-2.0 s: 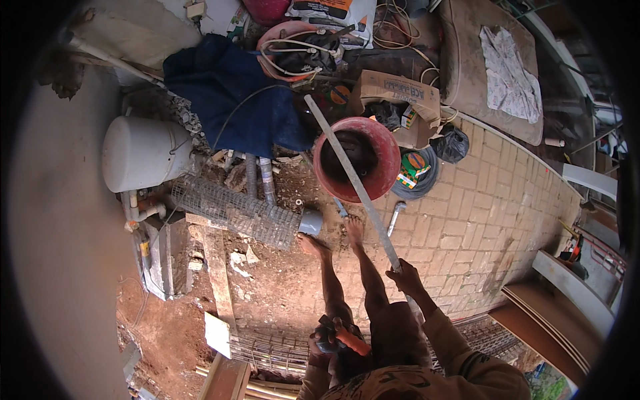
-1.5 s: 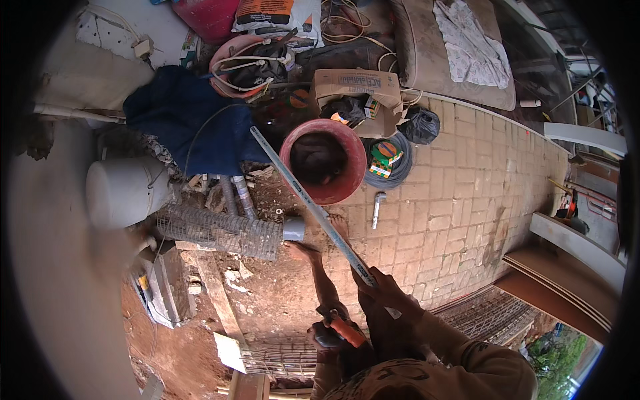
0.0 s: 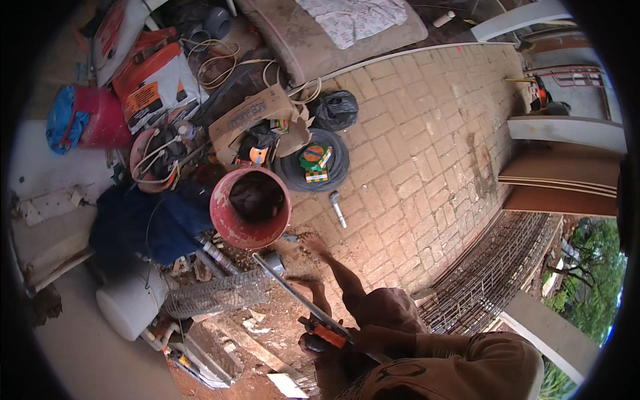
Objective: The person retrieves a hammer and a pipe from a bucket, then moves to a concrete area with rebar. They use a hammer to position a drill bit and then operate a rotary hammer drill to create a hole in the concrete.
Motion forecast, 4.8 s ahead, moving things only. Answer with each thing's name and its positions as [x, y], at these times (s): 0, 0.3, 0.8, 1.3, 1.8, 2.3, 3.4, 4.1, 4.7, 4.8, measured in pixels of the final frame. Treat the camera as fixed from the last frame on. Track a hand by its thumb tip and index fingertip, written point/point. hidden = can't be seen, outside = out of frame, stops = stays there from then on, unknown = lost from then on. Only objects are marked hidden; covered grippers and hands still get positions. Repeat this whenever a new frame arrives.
long thin white PVC pipe: [312, 308] [322, 298] [365, 341] [402, 373] [410, 391] outside outside outside outside outside
orange-handled chisel: [326, 334] [340, 348] [363, 368] [384, 386] outside outside outside outside outside outside
gray PVC elbow fitting: [314, 343] [332, 357] [359, 376] [385, 392] outside outside outside outside outside outside
left hand: [301, 332]/[312, 327] [324, 293]/[336, 292] [359, 295]/[370, 293] [367, 391]/[377, 384] outside outside outside outside outside outside
right hand: [349, 350]/[348, 339] [365, 334]/[361, 323] [435, 306]/[437, 297] [471, 356]/[458, 348] [400, 338]/[385, 330] [362, 350]/[355, 342] outside outside outside outside

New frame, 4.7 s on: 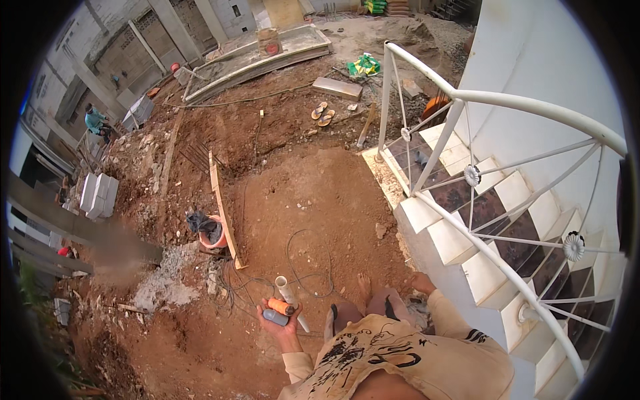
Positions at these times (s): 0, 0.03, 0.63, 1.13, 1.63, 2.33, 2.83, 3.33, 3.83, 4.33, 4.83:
long thin white PVC pipe: [289, 297] [288, 275] [262, 159] [251, 76] [259, 30] [277, 35] [292, 1] [327, 2] [362, 2] [384, 34] [391, 47]
orange-handled chisel: [279, 306] [280, 287] [254, 178] [238, 91] [248, 45] [267, 49] [292, 26] [326, 27] [358, 28] [375, 49] [381, 52]
gray PVC elbow fitting: [275, 317] [276, 298] [250, 186] [232, 97] [242, 48] [262, 50] [287, 18] [324, 17] [355, 16] [380, 20] [428, 19]
left hand: [257, 307]/[263, 298] [256, 298]/[262, 290] [235, 177]/[241, 174] [225, 91]/[231, 89] [236, 44]/[242, 44] [260, 46]/[263, 45] [287, 17]/[290, 18] [325, 16]/[327, 19] [360, 16]/[361, 18] [387, 20]/[387, 22] [431, 19]/[428, 21]
right hand: [405, 283]/[409, 280] [406, 266]/[410, 262] [405, 45]/[413, 37] [400, 41]/[410, 41] [392, 51]/[400, 53] [418, 61]/[425, 67] [338, 35]/[339, 39] [326, 20]/[332, 21] [355, 19]/[361, 20] [374, 42]/[380, 47] [380, 49]/[383, 58]

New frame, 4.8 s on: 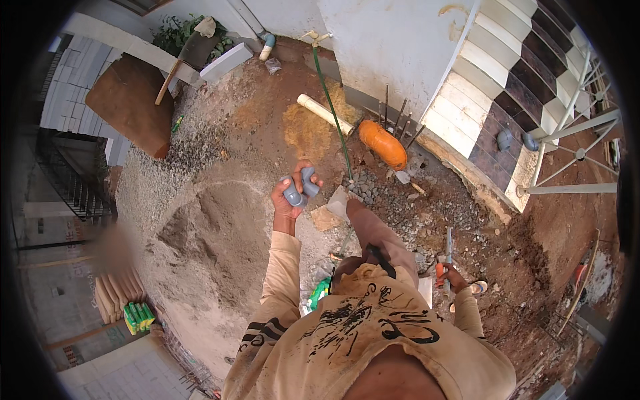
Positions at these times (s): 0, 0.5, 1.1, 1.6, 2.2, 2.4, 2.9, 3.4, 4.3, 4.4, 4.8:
long thin white PVC pipe: [448, 256] [416, 222] [401, 228] [407, 237] [402, 213] stops
orange-handled chisel: [440, 271] [392, 246] [362, 254] [376, 250] [368, 244] [365, 242] [358, 237] stops
gray PVC elbow fitting: [292, 195] [244, 208] [303, 142] [370, 193] [374, 218] [374, 212] [381, 231] [386, 243] [394, 266] stops
gray PVC elbow fitting: [309, 182] hidden hidden hidden hidden hidden [388, 212] [390, 205] [405, 259] stops
orange plastic scoop basin: [383, 144] [383, 144] [383, 144] [383, 144] [383, 144] [383, 144] [386, 144] [387, 143] [361, 144] stops
left hand: [292, 183]/[302, 191] [258, 193]/[255, 196] [315, 141]/[315, 138] [379, 199]/[376, 193] [383, 212]/[382, 212] [382, 203]/[382, 203] [383, 136]/[386, 132] [390, 137]/[390, 131] [368, 139]/[369, 129] [368, 138]/[369, 128] [359, 144]/[365, 136]
right hand: [440, 277]/[440, 262] [389, 247]/[399, 237] [362, 248]/[377, 257] [373, 253]/[382, 256] [371, 212]/[383, 214] [372, 207]/[381, 206] [380, 228]/[387, 227] [383, 206]/[389, 204] [376, 197]/[381, 196] [375, 190]/[380, 190] [374, 184]/[376, 184]

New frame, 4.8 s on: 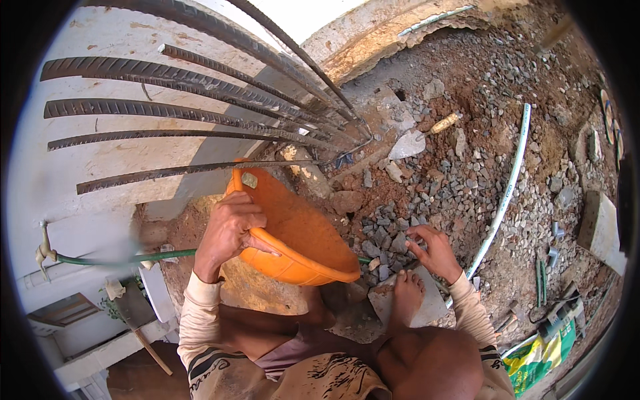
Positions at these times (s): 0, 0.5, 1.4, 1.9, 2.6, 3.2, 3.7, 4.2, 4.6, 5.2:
orange-handled chisel: [479, 301] [479, 301] [479, 301] [479, 301] [479, 301] [479, 295] [446, 264] [207, 290] [236, 202] [275, 152]
orange plastic scoop basin: [287, 230] [294, 209] [299, 209] [315, 247] [597, 162] [576, 156] stops
club hammer: [509, 316] [509, 316] [509, 316] [509, 316] [509, 316] [509, 316] [509, 316] [509, 322] [525, 310] [310, 256]
left hand: [270, 258]/[254, 228] [275, 243]/[263, 213] [227, 166]/[228, 164] [208, 220]/[203, 202] [282, 256]/[299, 221] outside/[398, 390] [439, 246]/[450, 250] [192, 267]/[217, 279] [229, 186]/[238, 191] [282, 135]/[290, 136]
right hand: [408, 241]/[409, 231] [275, 251]/[282, 235] [281, 244]/[286, 233] [341, 277]/[343, 262] [605, 235]/[608, 226] [474, 298]/[485, 291] [483, 290]/[495, 275] [499, 314]/[512, 314] [515, 298]/[530, 293] [343, 280]/[339, 269]

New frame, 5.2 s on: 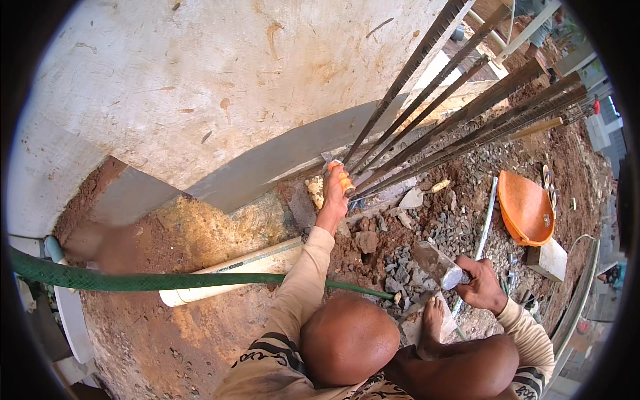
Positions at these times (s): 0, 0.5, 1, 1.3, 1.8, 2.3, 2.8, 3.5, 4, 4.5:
orange-handled chisel: [341, 177] [336, 175] [332, 175] [324, 175] [327, 168] [322, 167] [337, 186] [332, 180] [341, 174] [331, 177]
club hammer: [442, 267] [358, 231] [388, 221] [400, 219] [421, 238] [340, 180] [371, 207] [363, 247] [378, 219] [341, 205]
left hand: [339, 163]/[341, 167] [332, 158]/[337, 163] [332, 157]/[333, 163] [325, 155]/[328, 165] [327, 148]/[329, 160] [328, 150]/[332, 159] [338, 167]/[337, 169] [331, 162]/[332, 162] [339, 158]/[339, 159] [329, 158]/[330, 161]
right hand: [456, 284]/[456, 275] [364, 255]/[374, 253] [369, 231]/[367, 228] [390, 236]/[373, 230] [396, 232]/[375, 222] [354, 203]/[359, 218] [366, 228]/[362, 245] [349, 241]/[359, 237] [362, 225]/[366, 228] [344, 226]/[348, 218]

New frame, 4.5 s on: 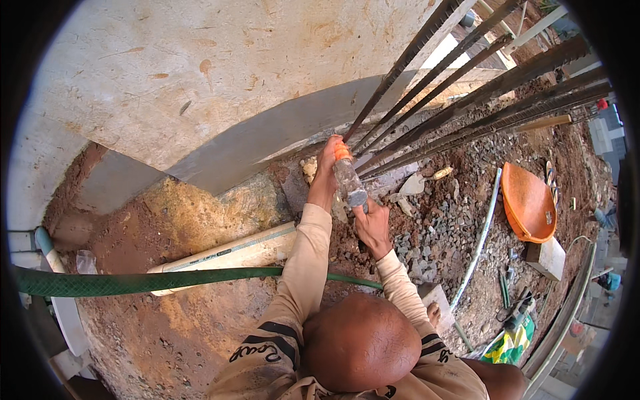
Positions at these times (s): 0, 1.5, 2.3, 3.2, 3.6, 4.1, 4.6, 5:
orange-handled chisel: [341, 151] [347, 157] [340, 150] [343, 152] [342, 152] [347, 152] [327, 147] [337, 154]
club hammer: [351, 184] [359, 189] [356, 175] [397, 202] [402, 217] [398, 244] [344, 183] [348, 195]
right hand: [352, 207]/[357, 198] [357, 213]/[363, 205] [357, 194]/[364, 203] [381, 218]/[371, 215] [373, 218]/[369, 223] [365, 216]/[368, 218] [348, 206]/[353, 195] [349, 207]/[353, 212]

